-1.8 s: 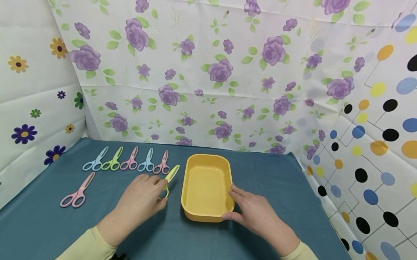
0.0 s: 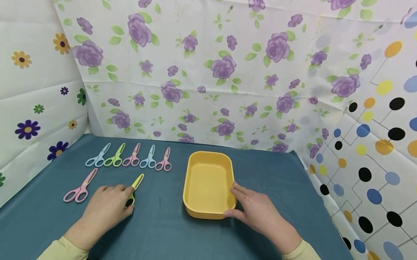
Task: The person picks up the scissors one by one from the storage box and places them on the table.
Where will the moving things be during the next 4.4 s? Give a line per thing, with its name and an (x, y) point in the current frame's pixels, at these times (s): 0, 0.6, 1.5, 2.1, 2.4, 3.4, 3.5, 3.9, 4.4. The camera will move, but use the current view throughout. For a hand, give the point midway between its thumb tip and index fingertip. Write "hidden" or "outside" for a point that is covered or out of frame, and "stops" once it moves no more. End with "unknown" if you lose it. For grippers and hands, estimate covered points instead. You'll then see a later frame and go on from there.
yellow-green scissors: (133, 188) (132, 188) (117, 185) (111, 183) (108, 183) (104, 183) stops
left hand: (134, 199) (136, 199) (122, 196) (115, 194) (113, 195) (109, 194) stops

